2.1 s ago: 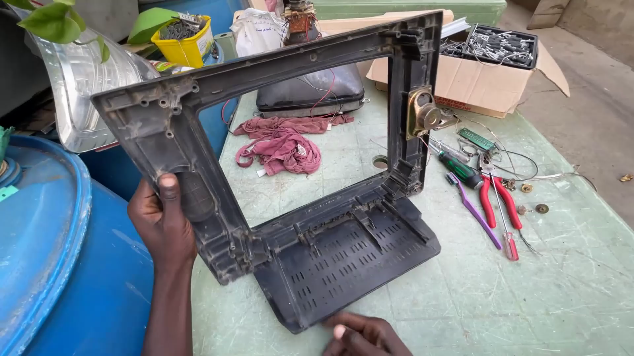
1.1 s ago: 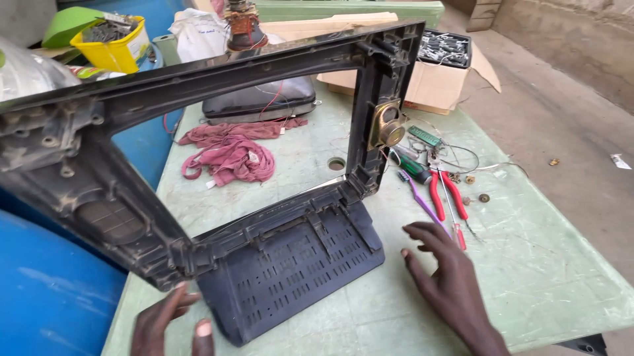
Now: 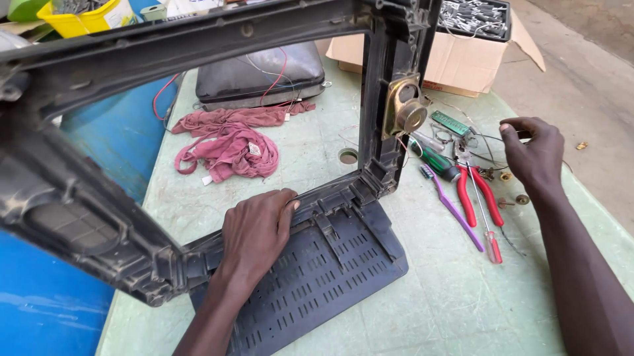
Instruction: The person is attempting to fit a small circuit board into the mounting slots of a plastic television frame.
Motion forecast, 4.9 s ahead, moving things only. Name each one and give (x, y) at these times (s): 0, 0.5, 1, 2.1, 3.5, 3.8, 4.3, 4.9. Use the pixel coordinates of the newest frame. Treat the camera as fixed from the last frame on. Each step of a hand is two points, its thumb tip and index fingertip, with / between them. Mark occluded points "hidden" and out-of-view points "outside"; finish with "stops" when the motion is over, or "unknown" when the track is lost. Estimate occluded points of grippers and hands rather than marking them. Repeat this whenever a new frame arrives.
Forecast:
black plastic television frame: (302, 210) (297, 199) (296, 196) (301, 202) (276, 204) (276, 202) (279, 204) (286, 200)
small green circuit board with wire: (451, 124) (451, 124) (451, 124) (463, 96) (348, 210) (334, 223) (523, 109) outside
left hand: (293, 201)/(291, 204) (287, 198)/(286, 184) (289, 195)/(286, 184) (293, 197)/(291, 193) (257, 198)/(265, 187) (263, 203)/(256, 219) (264, 203)/(258, 212) (269, 203)/(268, 207)
right hand: (505, 127)/(500, 124) (504, 129)/(499, 126) (501, 129)/(497, 126) (467, 104)/(471, 103) (364, 214)/(360, 204) (345, 224)/(342, 219) (543, 124)/(546, 106) outside

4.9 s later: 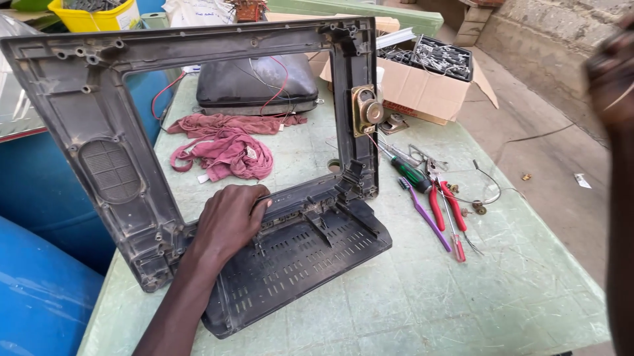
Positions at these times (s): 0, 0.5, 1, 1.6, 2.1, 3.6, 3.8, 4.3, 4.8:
black plastic television frame: (279, 203) (277, 204) (276, 205) (279, 202) (279, 200) (267, 201) (270, 203) (264, 195) (260, 200)
small green circuit board with wire: (564, 181) (602, 206) (526, 247) (481, 232) (518, 212) (283, 182) (286, 183) (284, 205) (272, 218)
left hand: (266, 203)/(264, 208) (266, 202)/(264, 196) (266, 203)/(265, 195) (264, 202)/(267, 199) (267, 202)/(264, 196) (258, 172)/(265, 191) (256, 174)/(263, 193) (253, 171)/(264, 186) (244, 190)/(254, 186)
right hand: (608, 37)/(609, 41) (581, 175)/(585, 194) (503, 211)/(502, 217) (458, 206)/(463, 214) (486, 170)/(486, 175) (293, 169)/(289, 164) (302, 196)/(297, 173) (304, 200)/(295, 195) (292, 210)/(285, 208)

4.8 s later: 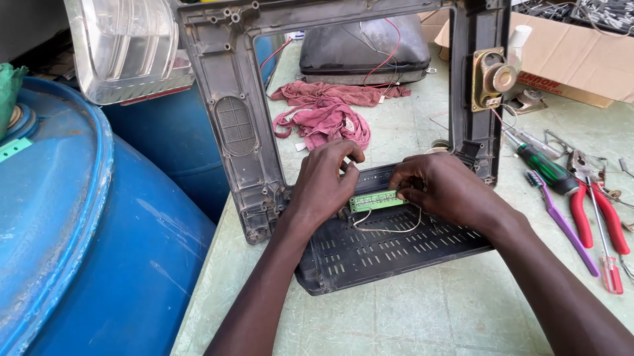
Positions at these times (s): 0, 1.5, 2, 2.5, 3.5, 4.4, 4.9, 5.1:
left hand: (352, 167)/(362, 164) (355, 197)/(363, 173) (358, 198)/(364, 173) (355, 198)/(365, 172) (353, 197)/(364, 170) (368, 205)/(365, 173) stops
right hand: (400, 195)/(393, 192) (402, 197)/(400, 195) (401, 200)/(400, 193) (401, 200)/(401, 195) (400, 198)/(396, 187) (402, 196)/(400, 189) (412, 195)/(412, 177) (410, 193)/(411, 176)

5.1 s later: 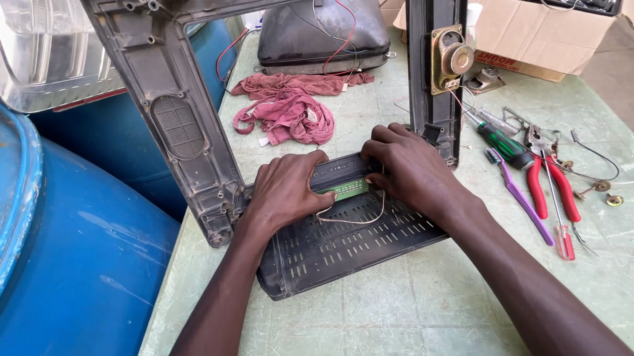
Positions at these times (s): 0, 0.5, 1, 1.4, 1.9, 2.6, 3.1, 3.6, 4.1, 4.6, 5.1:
left hand: (331, 197)/(326, 166) (333, 199)/(326, 165) (337, 197)/(325, 166) (341, 193)/(324, 162) (341, 194)/(323, 164) (317, 193)/(326, 157) (318, 191)/(326, 158) (309, 202)/(328, 158) stops
right hand: (371, 181)/(371, 164) (370, 181)/(377, 172) (371, 182)/(377, 177) (370, 210)/(366, 192) (372, 205)/(362, 191) (373, 205)/(360, 191) (372, 210)/(360, 194) (373, 209)/(360, 193) (373, 211)/(362, 193) stops

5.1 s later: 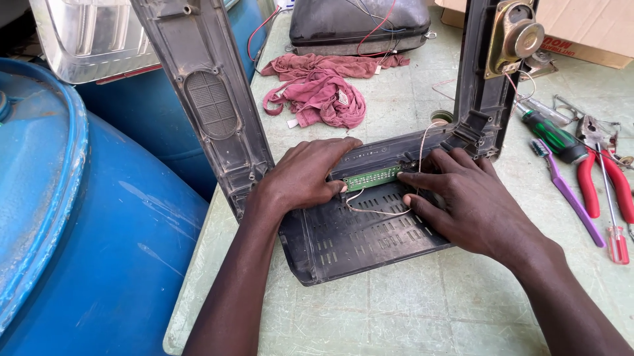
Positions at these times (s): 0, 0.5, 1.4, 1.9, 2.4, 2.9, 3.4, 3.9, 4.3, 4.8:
black plastic television frame: (369, 154) (364, 156) (365, 155) (364, 154) (373, 150) (352, 158) (351, 161) (353, 154) (343, 168) (343, 173)
small green circuit board with wire: (371, 178) (370, 179) (368, 179) (370, 172) (370, 180) (363, 181) (362, 177) (388, 159) (388, 171) (386, 172)
left hand: (339, 187)/(357, 145) (339, 188)/(357, 145) (342, 185)/(358, 138) (339, 187)/(369, 135) (339, 174)/(368, 174) (324, 168)/(360, 156) (331, 158)/(360, 152) (349, 162)/(377, 114) (346, 140)/(372, 131) (357, 154)/(356, 164)
right hand: (407, 199)/(397, 177) (397, 174)/(397, 152) (394, 175)/(404, 167) (404, 166)/(406, 163) (413, 146)/(417, 154) (383, 177)/(379, 168) (380, 181)/(385, 174) (390, 155)/(392, 161) (389, 159)/(388, 165) (394, 154)/(379, 148)

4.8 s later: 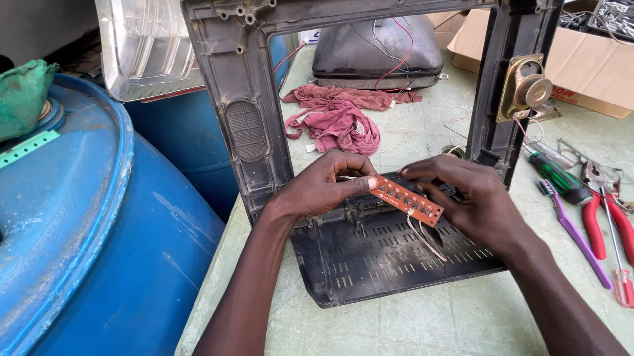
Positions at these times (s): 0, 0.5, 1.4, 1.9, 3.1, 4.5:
black plastic television frame: (365, 202) (365, 202) (365, 202) (365, 202) (365, 202) (384, 187)
small green circuit board with wire: (406, 200) (402, 192) (392, 179) (392, 189) (376, 180) (396, 200)
left hand: (380, 181)/(378, 190) (376, 175)/(369, 188) (370, 152)/(368, 162) (377, 155)/(374, 164) (354, 149)/(350, 161) (365, 171)/(373, 173)
right hand: (416, 184)/(402, 177) (435, 177)/(422, 178) (423, 196)/(413, 203) (407, 213)/(398, 172) (368, 235)/(400, 187) (427, 186)/(418, 179)

